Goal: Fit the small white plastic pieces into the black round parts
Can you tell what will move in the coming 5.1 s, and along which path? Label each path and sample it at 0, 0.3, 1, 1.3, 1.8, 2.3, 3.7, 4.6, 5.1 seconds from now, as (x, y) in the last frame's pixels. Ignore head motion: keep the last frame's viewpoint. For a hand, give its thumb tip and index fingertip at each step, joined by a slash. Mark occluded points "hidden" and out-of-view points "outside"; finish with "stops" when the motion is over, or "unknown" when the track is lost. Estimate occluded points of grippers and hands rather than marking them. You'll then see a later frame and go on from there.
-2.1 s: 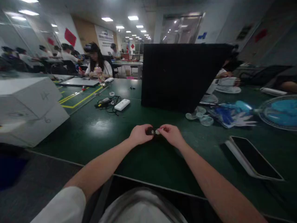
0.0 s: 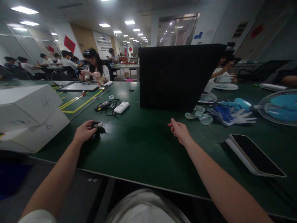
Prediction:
black plastic housing: (95, 126) (90, 126) (88, 127) (91, 124) (111, 121) (173, 140) (155, 130) (150, 128) (151, 131)
small white round gear: hidden hidden hidden hidden hidden hidden (159, 145) (158, 144) (157, 131)
white plastic gear with shaft: (100, 125) (94, 124) (95, 129) (98, 123) stops
left hand: (98, 128)/(95, 122) (92, 125)/(87, 122) (92, 127)/(88, 121) (95, 119)/(91, 117) (116, 121)/(115, 120) (179, 143)/(176, 140) (152, 136)/(152, 126) (150, 132)/(148, 124) (152, 138)/(152, 129)
right hand: (172, 119)/(169, 125) (172, 120)/(169, 125) (172, 119)/(168, 126) (172, 119)/(168, 126) (172, 119)/(168, 126) (185, 115)/(175, 122) (157, 135)/(157, 125) (158, 144)/(158, 141) (159, 135)/(157, 134)

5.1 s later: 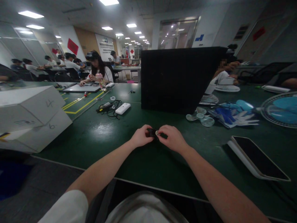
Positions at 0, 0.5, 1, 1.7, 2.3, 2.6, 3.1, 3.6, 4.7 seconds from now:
black plastic housing: (151, 133) (153, 133) (153, 132) (152, 132) (152, 132) (152, 132) (150, 131) (112, 123) (106, 124)
white plastic gear with shaft: (99, 124) (99, 124) (173, 141) (160, 130) (158, 132) (158, 132) (158, 131) (116, 121) hidden
left hand: (153, 139)/(152, 130) (153, 138)/(152, 129) (153, 137)/(151, 128) (153, 138)/(152, 129) (153, 137)/(151, 128) (153, 137)/(151, 129) (153, 135)/(151, 128) (114, 125)/(111, 119) (111, 124)/(108, 122)
right hand: (160, 136)/(158, 135) (168, 132)/(165, 131) (175, 143)/(168, 139) (161, 129)/(160, 129) (194, 117)/(180, 120) (198, 118)/(184, 119) (196, 118)/(184, 120) (195, 118)/(184, 120) (191, 117)/(181, 120)

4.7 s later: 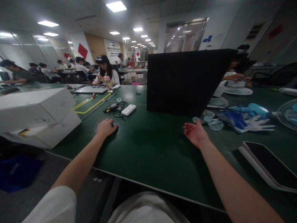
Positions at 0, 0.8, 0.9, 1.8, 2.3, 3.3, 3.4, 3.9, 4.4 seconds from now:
black plastic housing: (113, 125) hidden hidden (147, 128) (150, 132) (157, 135) stops
small white round gear: hidden hidden hidden (160, 141) (162, 137) (158, 135) stops
white plastic gear with shaft: hidden hidden hidden hidden hidden (177, 143) (177, 143) (180, 138) (179, 125)
left hand: (118, 125)/(115, 122) (177, 142)/(175, 136) (186, 145)/(182, 140) (152, 132)/(149, 126) (151, 137)/(152, 128) (158, 140)/(158, 131) (157, 138)/(157, 130) stops
right hand: (199, 120)/(189, 123) (200, 121)/(189, 124) (200, 121)/(189, 124) (163, 144)/(162, 137) (163, 138)/(161, 138) (170, 131)/(171, 130) (176, 131)/(182, 133) (176, 142)/(179, 139) (178, 125)/(178, 122)

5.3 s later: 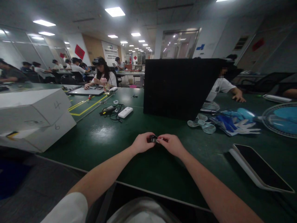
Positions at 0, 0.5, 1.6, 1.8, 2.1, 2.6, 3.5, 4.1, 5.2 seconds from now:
black plastic housing: (152, 139) (152, 136) (112, 128) (101, 127) (103, 127) (105, 127) (109, 129) (114, 121) (169, 142)
small white round gear: (153, 140) hidden hidden hidden hidden hidden (107, 119) hidden hidden
white plastic gear with shaft: (157, 140) (158, 136) (117, 129) (105, 132) (101, 139) hidden hidden hidden (175, 144)
left hand: (154, 144)/(156, 136) (153, 140)/(154, 133) (114, 128)/(114, 122) (102, 129)/(100, 121) (104, 128)/(103, 122) (109, 126)/(105, 122) (112, 119)/(106, 115) (118, 122)/(115, 120) (173, 150)/(176, 133)
right hand: (159, 139)/(157, 140) (197, 122)/(179, 123) (197, 125)/(183, 125) (197, 125)/(183, 125) (197, 125)/(183, 125) (196, 124)/(182, 125) (192, 123)/(181, 126) (191, 124)/(180, 127) (189, 122)/(178, 127)

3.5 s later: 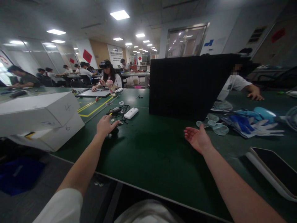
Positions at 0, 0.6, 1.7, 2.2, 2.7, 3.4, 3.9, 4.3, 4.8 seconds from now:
black plastic housing: (114, 129) (120, 122) (176, 144) (170, 135) (163, 137) (159, 137) stops
small white round gear: (113, 120) hidden hidden hidden hidden (170, 134) (161, 139) stops
white plastic gear with shaft: hidden hidden (182, 146) hidden hidden hidden (187, 141) (191, 144) (173, 131)
left hand: (118, 120)/(112, 116) (123, 123)/(120, 121) (181, 152)/(183, 135) (164, 127)/(166, 125) (160, 142)/(159, 132) (160, 143)/(159, 133) stops
right hand: (201, 124)/(188, 127) (199, 124)/(187, 127) (197, 123)/(186, 128) (167, 140)/(167, 128) (167, 143)/(165, 132) (170, 136)/(169, 134) (163, 144)/(161, 140) (186, 135)/(196, 140) (173, 132)/(172, 129)

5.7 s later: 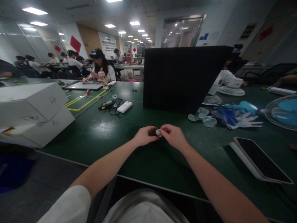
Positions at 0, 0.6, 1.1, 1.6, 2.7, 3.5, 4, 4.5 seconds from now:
black plastic housing: (154, 133) (155, 130) (155, 130) (152, 129) (104, 120) (113, 125) (154, 131) (151, 132)
white plastic gear with shaft: (158, 133) (155, 129) (151, 127) (151, 127) (106, 126) (115, 132) (133, 136) (163, 142)
left hand: (158, 139)/(158, 129) (156, 135)/(155, 127) (154, 131)/(155, 126) (153, 132)/(152, 125) (102, 125)/(108, 120) (118, 129)/(116, 118) (159, 138)/(158, 126) (125, 120)/(122, 118)
right hand: (159, 131)/(159, 132) (182, 116)/(173, 124) (179, 118)/(172, 126) (177, 119)/(172, 126) (173, 122)/(171, 126) stops

